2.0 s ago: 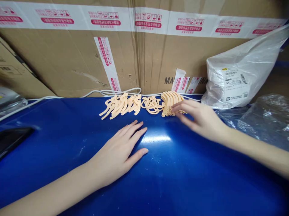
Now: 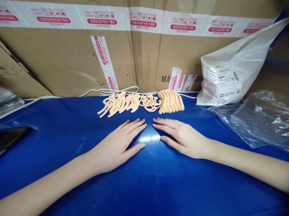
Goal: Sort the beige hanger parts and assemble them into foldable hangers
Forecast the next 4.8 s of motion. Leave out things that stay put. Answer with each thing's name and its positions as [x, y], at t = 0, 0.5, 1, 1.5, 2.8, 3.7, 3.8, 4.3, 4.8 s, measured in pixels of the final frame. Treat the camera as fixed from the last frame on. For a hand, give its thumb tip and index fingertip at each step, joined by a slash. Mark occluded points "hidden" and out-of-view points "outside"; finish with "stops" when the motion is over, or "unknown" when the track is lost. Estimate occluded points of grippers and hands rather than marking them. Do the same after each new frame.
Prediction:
beige curved hanger arm: hidden hidden hidden hidden [180, 101] [183, 89] [180, 88] [157, 132] [156, 140]
beige curved hanger arm: hidden hidden hidden hidden [181, 100] [184, 88] [182, 87] [157, 128] [156, 136]
left hand: [145, 145]/[148, 126] [146, 145]/[148, 126] [148, 136]/[148, 125] [154, 143]/[152, 124] [154, 132]/[154, 122] [154, 133]/[153, 123] [155, 132]/[151, 117] [147, 133]/[146, 127] [143, 141]/[143, 138]
right hand: [162, 138]/[152, 126] [162, 138]/[152, 126] [162, 138]/[153, 126] [166, 140]/[156, 127] [172, 94]/[178, 91] [180, 88]/[181, 82] [179, 87]/[177, 82] [160, 135]/[154, 130] [158, 142]/[155, 137]

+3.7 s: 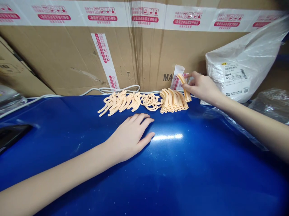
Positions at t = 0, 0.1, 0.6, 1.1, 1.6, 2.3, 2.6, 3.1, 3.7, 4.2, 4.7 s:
beige curved hanger arm: [185, 88] [183, 86] [157, 132] [157, 141] [162, 151] stops
beige curved hanger arm: [187, 86] [185, 85] [157, 128] [157, 136] [159, 145] stops
beige hanger hook: hidden hidden hidden hidden hidden hidden [137, 117] [137, 130] stops
pair of beige cat-shaped hanger plates: hidden hidden hidden hidden [107, 104] [107, 104] [107, 104] [109, 103] [106, 103] [111, 91] [152, 129]
left hand: [154, 134]/[153, 122] [155, 132]/[151, 117] [147, 133]/[145, 127] [142, 142]/[143, 139] [143, 151]/[141, 146] [147, 146]/[140, 138] [107, 104]/[102, 106] [106, 109]/[100, 112] [108, 105]/[97, 110] [108, 98]/[101, 102] [142, 127]/[136, 135]
right hand: [182, 86]/[183, 80] [181, 85]/[179, 80] [160, 136]/[154, 130] [158, 143]/[155, 137] [154, 134]/[155, 128] [149, 102]/[150, 103] [148, 124]/[148, 124] [149, 136]/[148, 139] [149, 137]/[149, 140] [146, 127]/[147, 124] [159, 125]/[164, 127]

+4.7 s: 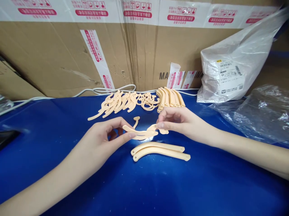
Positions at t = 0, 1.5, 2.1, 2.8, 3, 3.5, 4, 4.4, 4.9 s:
beige hanger hook: [135, 125] [135, 125] [135, 125] [135, 125] [135, 125] [134, 134] [134, 135] stops
pair of beige cat-shaped hanger plates: [147, 132] [153, 133] [173, 126] [173, 125] [172, 124] [166, 124] [165, 123] [159, 127] [157, 127]
beige cat-shaped hanger plate: [102, 111] [102, 111] [102, 110] [108, 104] stops
left hand: [137, 129]/[132, 138] [127, 136]/[134, 127] [94, 112]/[95, 113] [110, 111]/[111, 109] [131, 136]/[140, 130] [133, 144]/[146, 140] [134, 144]/[145, 140] [134, 142]/[140, 139] [132, 137]/[135, 140]
right hand: [155, 127]/[161, 128] [161, 130]/[155, 124] [178, 124]/[175, 124] [178, 120]/[175, 120] [176, 119]/[173, 118] [171, 119]/[171, 119] [168, 124]/[165, 121] [165, 128]/[159, 127] [162, 130]/[158, 132]

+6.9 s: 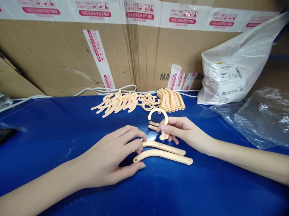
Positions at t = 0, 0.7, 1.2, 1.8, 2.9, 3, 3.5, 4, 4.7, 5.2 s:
beige curved hanger arm: [163, 154] [140, 130] [115, 132] [124, 135] [141, 142] [142, 142] [144, 140] [144, 142] [148, 145] [149, 146]
beige hanger hook: [165, 119] [165, 120] [166, 118] [165, 118] [172, 115] [172, 114] [173, 115] [172, 115] [171, 121] [168, 124]
left hand: [141, 162]/[138, 158] [120, 112]/[127, 111] [126, 114]/[128, 127] [132, 134]/[134, 139] [148, 142]/[147, 145] [149, 142]/[148, 146] [150, 143]/[152, 144] [150, 146]/[150, 149] [152, 150]/[150, 152] [150, 153]/[156, 145]
right hand: [159, 129]/[158, 134] [158, 131]/[155, 122] [158, 130]/[154, 134] [157, 130]/[152, 125] [164, 124]/[162, 111] [165, 124]/[162, 111] [166, 125]/[164, 111] [166, 127]/[163, 111] [167, 131]/[162, 117] [166, 134]/[158, 118]

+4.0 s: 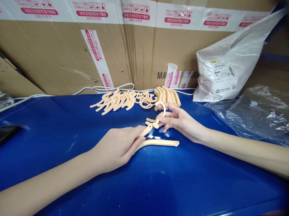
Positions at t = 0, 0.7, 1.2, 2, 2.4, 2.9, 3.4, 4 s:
beige hanger hook: [164, 110] [162, 115] [160, 118] stops
left hand: [144, 137]/[144, 140] [145, 140]/[144, 143] [144, 142]/[149, 137] [143, 141]/[149, 133] [143, 141]/[150, 133] [143, 143]/[151, 131] [143, 143]/[150, 135] [143, 142]/[151, 131]
right hand: [158, 120]/[156, 107] [158, 124]/[155, 112] [157, 126]/[152, 114] [157, 129]/[153, 112] [156, 127]/[153, 111] stops

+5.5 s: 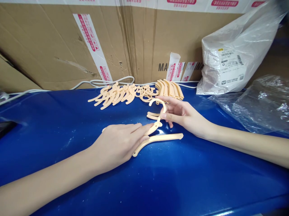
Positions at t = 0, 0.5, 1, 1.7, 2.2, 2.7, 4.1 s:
beige curved hanger arm: [148, 132] [148, 132] [148, 131] [129, 134] [126, 136] [120, 146] [117, 146]
beige curved hanger arm: [157, 138] [157, 138] [157, 138] [157, 138] [157, 138] [157, 141] [162, 127]
beige hanger hook: [164, 109] [164, 109] [164, 110] [165, 111] [165, 114] [143, 108] [141, 108]
left hand: [148, 138]/[151, 127] [149, 138]/[152, 126] [146, 137]/[149, 129] [146, 134]/[148, 134] [153, 134]/[149, 139] [145, 122]/[144, 120] [146, 118]/[145, 122]
right hand: [160, 116]/[154, 98] [160, 118]/[154, 99] [159, 118]/[154, 101] [159, 123]/[159, 104] [159, 125]/[157, 106] [156, 153]/[155, 139] [158, 134]/[154, 129]

